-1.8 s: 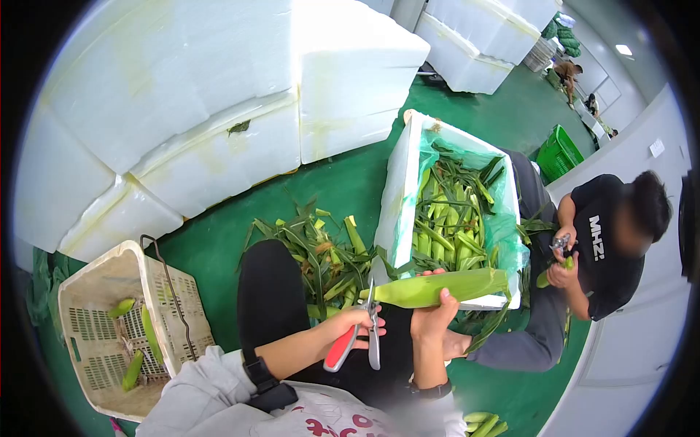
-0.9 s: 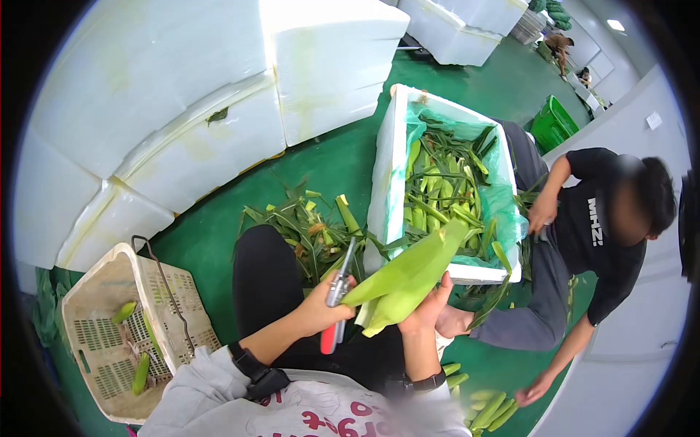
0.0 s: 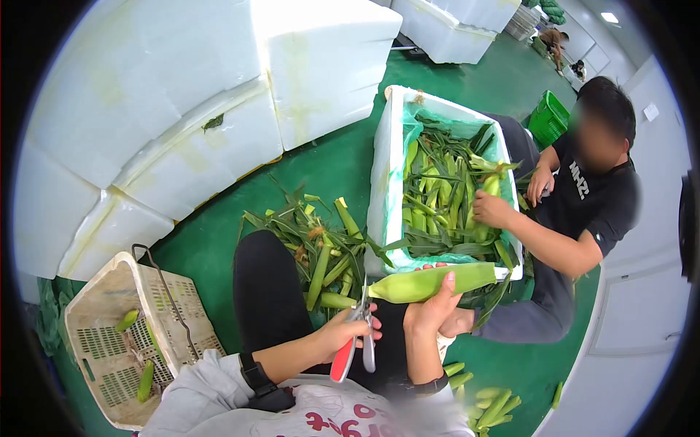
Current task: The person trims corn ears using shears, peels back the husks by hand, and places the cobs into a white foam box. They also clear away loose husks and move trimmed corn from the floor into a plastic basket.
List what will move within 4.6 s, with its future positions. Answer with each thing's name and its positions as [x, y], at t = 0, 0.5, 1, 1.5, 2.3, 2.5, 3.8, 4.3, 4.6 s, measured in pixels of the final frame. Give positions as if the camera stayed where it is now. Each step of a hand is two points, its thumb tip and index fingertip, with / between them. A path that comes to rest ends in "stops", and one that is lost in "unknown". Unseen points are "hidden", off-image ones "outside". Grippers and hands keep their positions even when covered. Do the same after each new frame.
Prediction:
red-handled pruning shears: [359, 326] [356, 309] [354, 325] [349, 322] [401, 331] [377, 322] [391, 271] [338, 214] [302, 176]
green ear of corn: [433, 283] [385, 308] [381, 327] [378, 317] [441, 328] [412, 315] [461, 404] hidden hidden
left hand: [372, 328]/[375, 310] [373, 339]/[361, 294] [375, 358]/[371, 307] [374, 352]/[368, 290] [415, 364]/[420, 312] [409, 351]/[394, 291] [405, 279]/[403, 243] [339, 208]/[344, 208] [306, 187]/[316, 187]
right hand: [450, 273]/[454, 266] [394, 325]/[417, 293] [393, 313]/[408, 321] [395, 345]/[411, 331] [440, 350]/[449, 355] [401, 352]/[417, 354] [459, 406]/[461, 414] [413, 215]/[413, 206] [399, 186]/[398, 194]

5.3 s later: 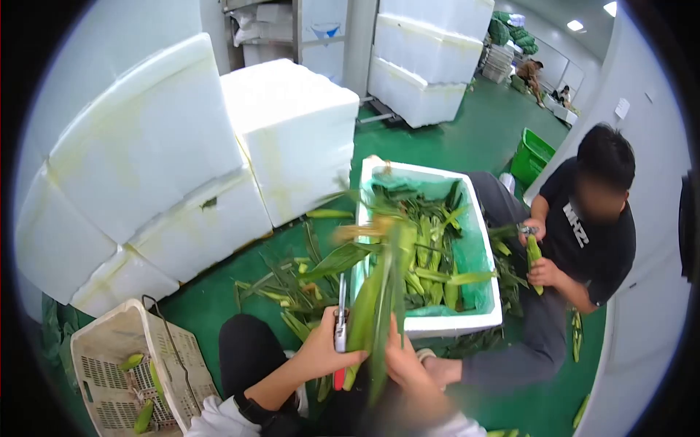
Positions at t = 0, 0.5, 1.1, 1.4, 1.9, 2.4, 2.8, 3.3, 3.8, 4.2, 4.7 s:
red-handled pruning shears: [340, 331] [339, 351] [310, 365] [327, 363] [306, 361] [305, 359] [299, 354] [310, 326] [316, 351] [307, 354] [303, 356]
green ear of corn: [374, 306] [372, 318] [413, 313] [396, 318] [351, 332] [352, 347] [368, 355] [349, 362] [337, 341] [324, 346] [323, 344]
left hand: [362, 355]/[348, 314] [346, 369]/[336, 339] [320, 372]/[324, 350] [337, 365]/[347, 352] [312, 371]/[317, 333] [310, 372]/[324, 343] [307, 364]/[313, 346] [317, 336]/[320, 310] [334, 370]/[316, 334] [323, 374]/[314, 339] [323, 374]/[318, 332]
right hand: [369, 328]/[372, 308] [362, 323]/[370, 310] [418, 310]/[424, 299] [390, 319]/[397, 300] [356, 356]/[363, 320] [360, 371]/[360, 335] [370, 352]/[366, 333] [349, 363]/[350, 347] [338, 340]/[354, 328] [326, 329]/[341, 339] [317, 371]/[334, 364]

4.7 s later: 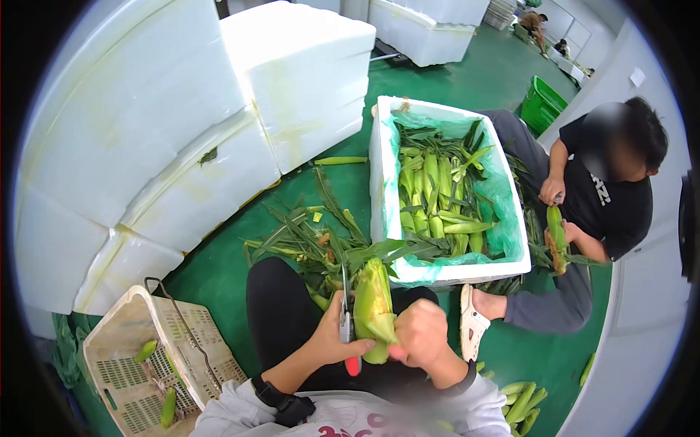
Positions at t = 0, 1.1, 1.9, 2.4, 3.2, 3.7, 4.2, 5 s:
red-handled pruning shears: [347, 326] [335, 284] [344, 309] [361, 313] [255, 228] [355, 272] [390, 316] [365, 342]
green ear of corn: [374, 310] [374, 318] [416, 353] hidden hidden hidden hidden hidden
green ear of corn: hidden hidden hidden hidden hidden [458, 210] [431, 260] [466, 260]
left hand: [374, 344]/[360, 294] [361, 295]/[347, 272] [355, 294]/[365, 294] [358, 286]/[367, 292] [274, 246]/[279, 236] [380, 296]/[368, 262] [408, 331]/[391, 309] [373, 349]/[381, 328]
right hand: [379, 348]/[395, 335] [383, 347]/[382, 338] [414, 361]/[408, 325] [480, 396]/[481, 398] [387, 181]/[391, 182] [483, 214]/[463, 196] [420, 282]/[423, 262] [456, 259]/[467, 246]

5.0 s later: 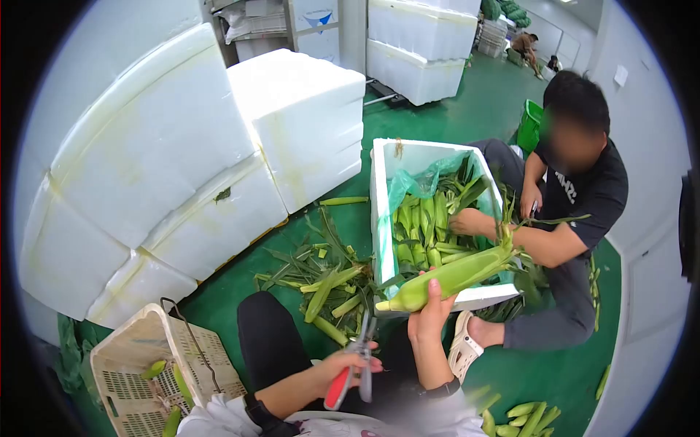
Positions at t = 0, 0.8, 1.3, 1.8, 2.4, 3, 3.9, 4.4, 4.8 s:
red-handled pruning shears: [358, 355] [349, 325] [351, 329] [333, 339] [337, 358] [336, 346] [339, 315] [347, 312] [357, 328]
green ear of corn: [446, 280] [373, 319] [373, 308] [384, 307] [415, 323] [393, 332] [382, 331] [384, 330] [377, 314]
left hand: [364, 360]/[373, 344] [358, 338]/[344, 303] [364, 335]/[357, 317] [342, 352]/[350, 319] [338, 373]/[355, 333] [340, 361]/[351, 324] [351, 320]/[347, 299] [355, 322]/[353, 303] [380, 346]/[364, 312]
right hand: [434, 279]/[448, 268] [368, 337]/[382, 311] [385, 334]/[393, 302] [407, 331]/[403, 297] [414, 340]/[422, 304] [407, 356]/[403, 321] [381, 346]/[389, 315] [385, 339]/[390, 318] [388, 324]/[389, 302]

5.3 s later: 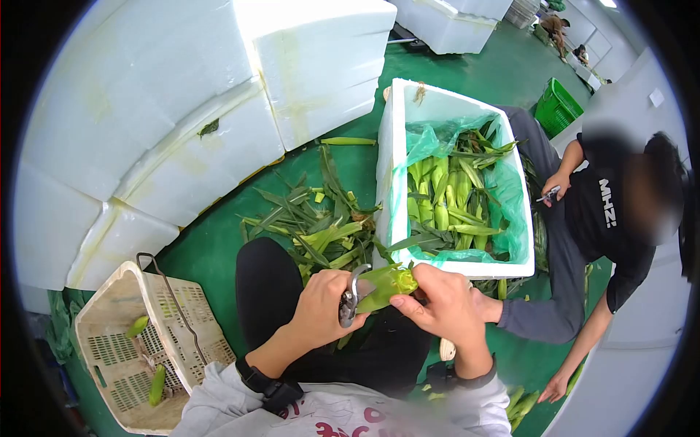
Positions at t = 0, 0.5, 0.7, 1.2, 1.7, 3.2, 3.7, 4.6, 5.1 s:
red-handled pruning shears: [350, 302] [341, 311] [337, 302] [333, 290] [320, 256] [364, 327] [398, 305] [277, 181] [276, 180]
green ear of corn: [383, 288] [368, 298] [368, 286] [372, 292] [362, 310] [399, 313] [474, 399] hidden hidden
left hand: [365, 314]/[356, 280] [371, 332]/[360, 273] [365, 322]/[354, 266] [359, 312]/[345, 262] [348, 277]/[343, 241] [393, 349]/[385, 314] [395, 286]/[413, 289] [285, 196]/[290, 193] [282, 195]/[292, 191]
right hand: [389, 302]/[421, 291] [358, 322]/[390, 319] [362, 339]/[379, 340] [401, 320]/[384, 314] [383, 357]/[376, 342] [472, 280]/[440, 257] [489, 382]/[490, 391] [414, 197]/[415, 191] [414, 207]/[430, 198]

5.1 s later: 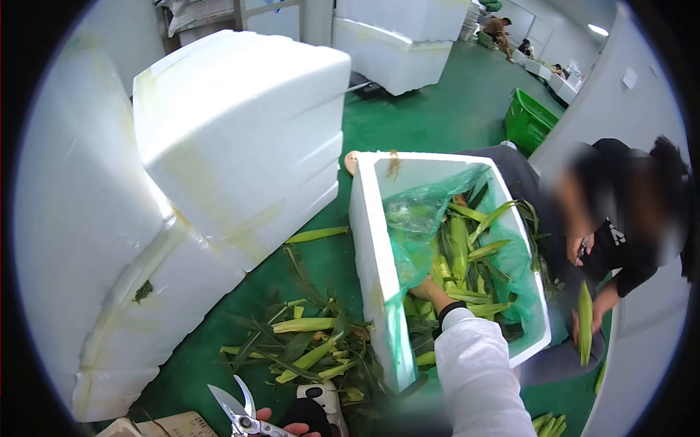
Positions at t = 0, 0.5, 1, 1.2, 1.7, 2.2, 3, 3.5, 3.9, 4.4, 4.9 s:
red-handled pruning shears: [247, 420] outside outside outside outside outside outside outside outside outside outside
green ear of corn: hidden [470, 323] [501, 384] outside [410, 421] [484, 433] [523, 423] outside outside [396, 431] outside
left hand: outside/[270, 411] outside/[321, 436] [477, 433]/[464, 425] outside/[423, 425] outside outside outside outside outside outside outside
right hand: [405, 290]/[420, 274] [476, 321]/[483, 310] [540, 395]/[545, 390] outside [415, 424]/[403, 406] [525, 413]/[483, 414] [524, 432]/[535, 398] outside/[510, 425] outside outside/[405, 427] [383, 425]/[396, 400]

